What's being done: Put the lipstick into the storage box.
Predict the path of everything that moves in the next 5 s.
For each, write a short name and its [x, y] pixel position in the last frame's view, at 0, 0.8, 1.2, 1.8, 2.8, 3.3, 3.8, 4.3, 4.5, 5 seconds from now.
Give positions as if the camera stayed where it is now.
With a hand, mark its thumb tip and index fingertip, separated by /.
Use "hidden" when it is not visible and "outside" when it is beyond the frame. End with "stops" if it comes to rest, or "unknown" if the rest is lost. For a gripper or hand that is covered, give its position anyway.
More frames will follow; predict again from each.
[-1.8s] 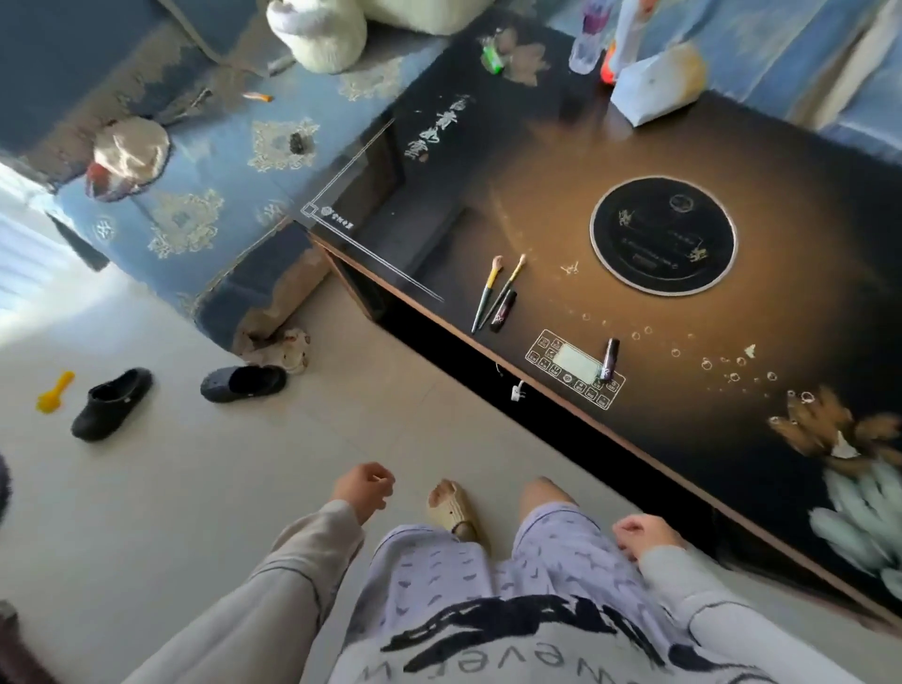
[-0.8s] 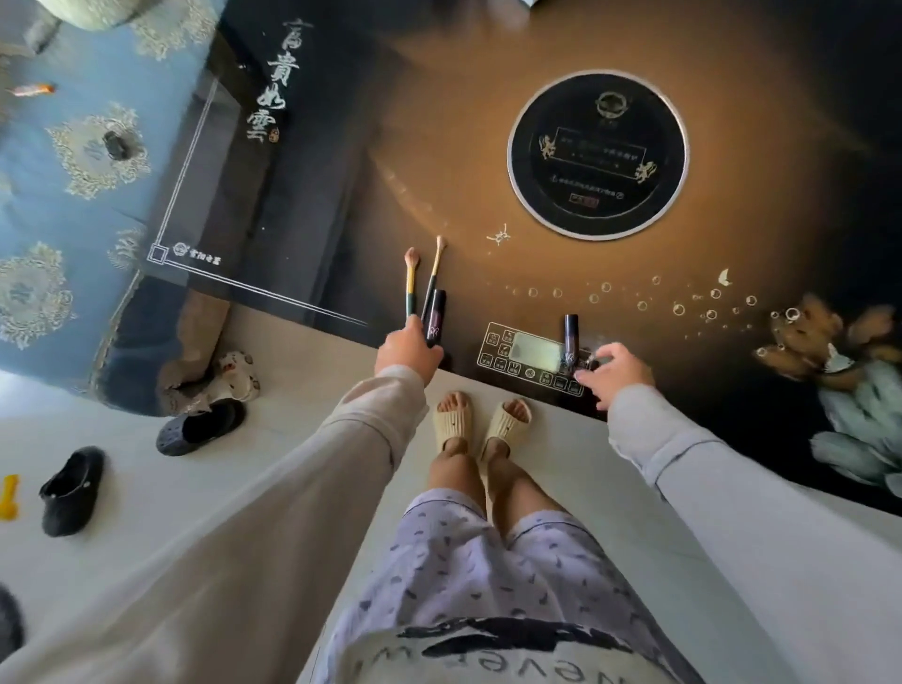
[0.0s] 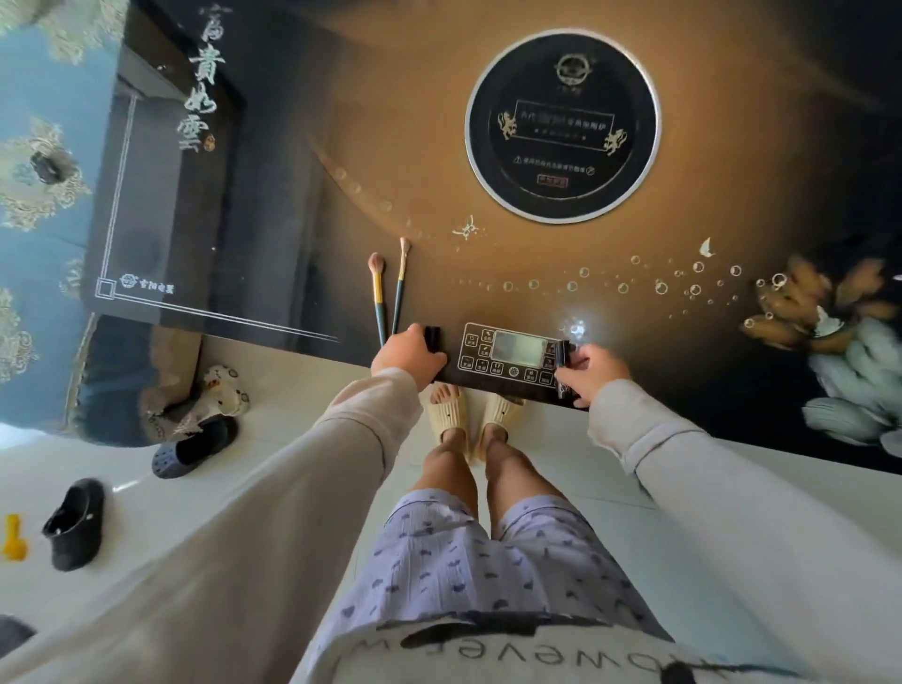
black lipstick tube: [433, 346] [367, 428] [429, 423] [637, 535] outside outside outside outside outside outside
black lipstick tube: [564, 367] [612, 550] [591, 678] outside outside outside outside outside outside outside
left hand: [438, 352]/[426, 343] [365, 436]/[363, 421] [426, 430]/[429, 413] [640, 541]/[635, 521] outside outside outside outside outside outside
right hand: [556, 371]/[565, 364] [601, 550]/[607, 548] [580, 677]/[584, 674] outside outside outside outside outside outside outside

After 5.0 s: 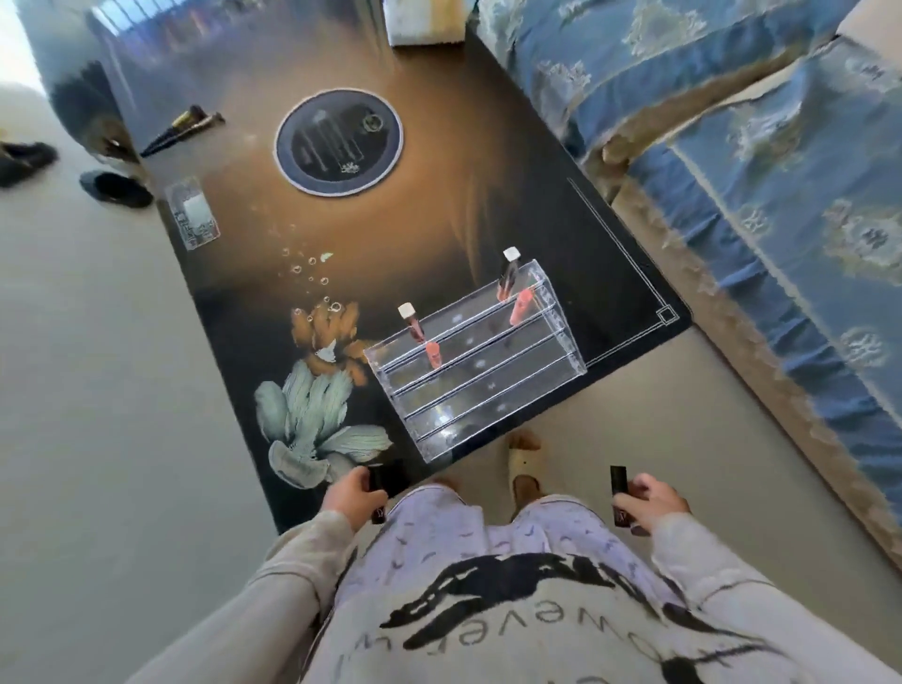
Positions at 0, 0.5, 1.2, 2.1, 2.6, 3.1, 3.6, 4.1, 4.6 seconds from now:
black lipstick tube: [378, 494] [443, 458] [428, 391] [440, 383] stops
black lipstick tube: [620, 495] [613, 388] [535, 326] [526, 332] stops
left hand: [380, 495]/[375, 490] [448, 458]/[440, 461] [437, 392]/[428, 386] [447, 386]/[441, 381] [447, 386]/[441, 380] [445, 393]/[433, 379] [419, 459]/[416, 450] [418, 600]/[423, 594] outside
right hand: [611, 500]/[618, 493] [612, 396]/[610, 384] [530, 340]/[527, 324] [524, 345]/[522, 333] [523, 345]/[524, 332] [525, 348]/[523, 330] [573, 382]/[571, 362] [608, 433]/[604, 433] [521, 473]/[520, 481]

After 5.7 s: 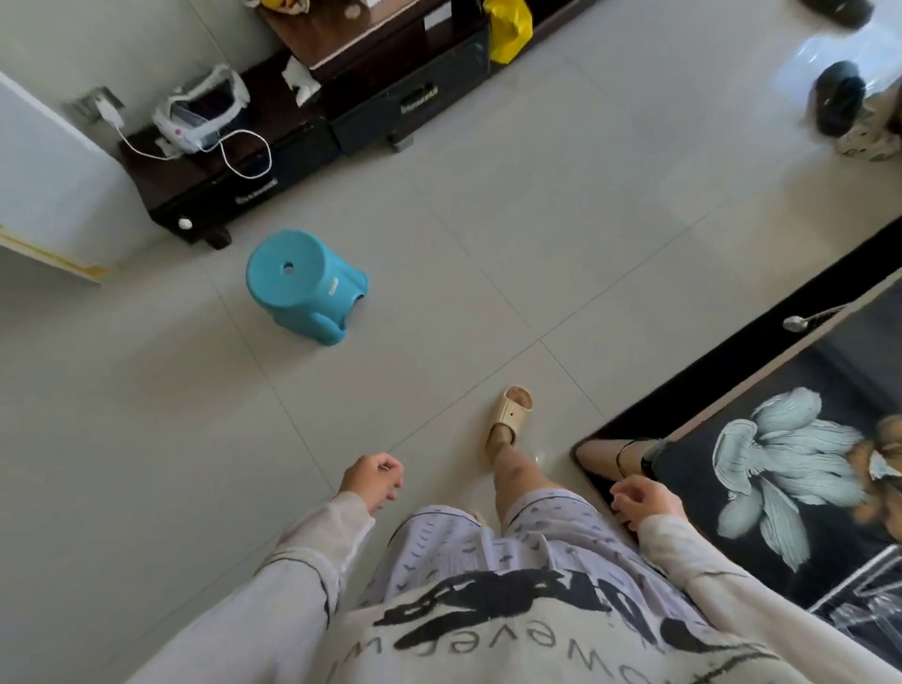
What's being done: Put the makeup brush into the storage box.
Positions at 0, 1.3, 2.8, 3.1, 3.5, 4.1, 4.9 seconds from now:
left hand: [393, 475]/[401, 480] [648, 83]/[664, 74] outside outside outside outside outside
right hand: [620, 497]/[611, 493] [710, 264]/[701, 271] outside outside outside outside outside

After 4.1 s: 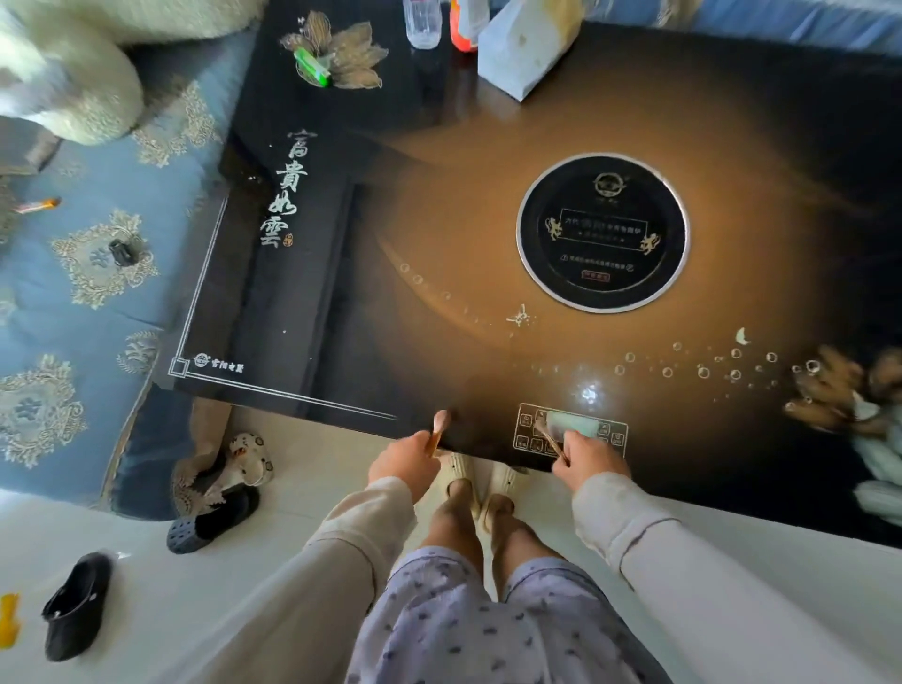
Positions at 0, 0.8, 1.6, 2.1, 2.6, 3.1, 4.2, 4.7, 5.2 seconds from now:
thick makeup brush with gold ferrule: [430, 448] [437, 484] [543, 500] [650, 612] [769, 645] outside outside outside outside
thin makeup brush: [560, 453] [670, 611] outside outside outside outside outside outside outside
left hand: [429, 451]/[431, 452] [435, 491]/[436, 496] [546, 509]/[551, 489] [658, 626]/[645, 601] [773, 657]/[751, 636] outside outside outside outside
right hand: [559, 456]/[566, 460] [664, 618]/[670, 621] outside outside outside outside outside outside outside

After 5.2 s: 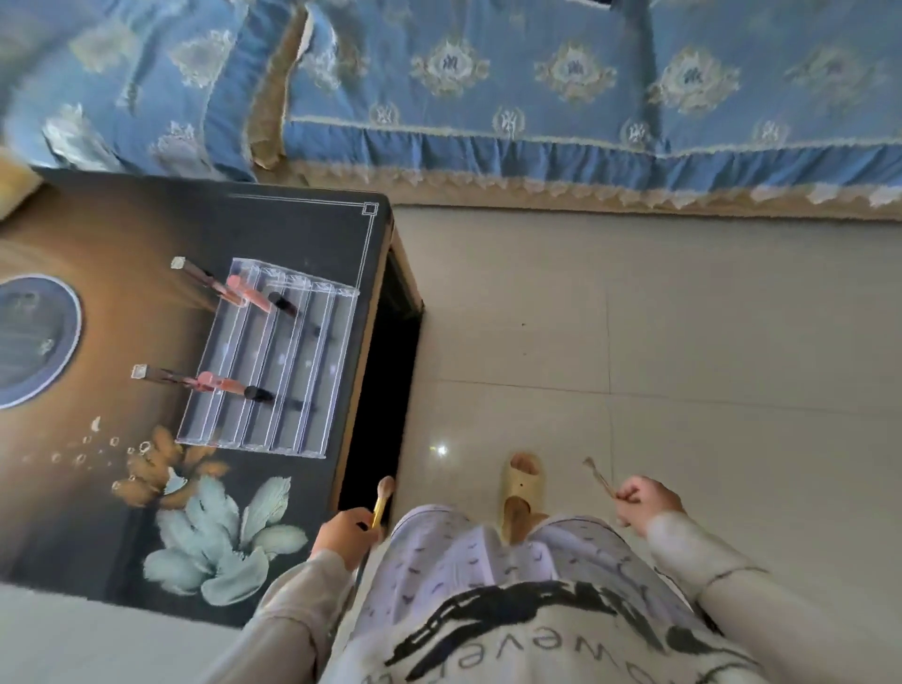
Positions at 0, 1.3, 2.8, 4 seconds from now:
thick makeup brush with gold ferrule: [375, 525] [336, 477] [394, 498] [320, 363]
thin makeup brush: [613, 495] [439, 302] [299, 367] [299, 356]
left hand: [374, 533]/[377, 540] [336, 480]/[342, 475] [388, 494]/[393, 494] [310, 353]/[322, 353]
right hand: [613, 504]/[616, 501] [454, 301]/[442, 297] [308, 355]/[296, 366] [405, 255]/[409, 264]

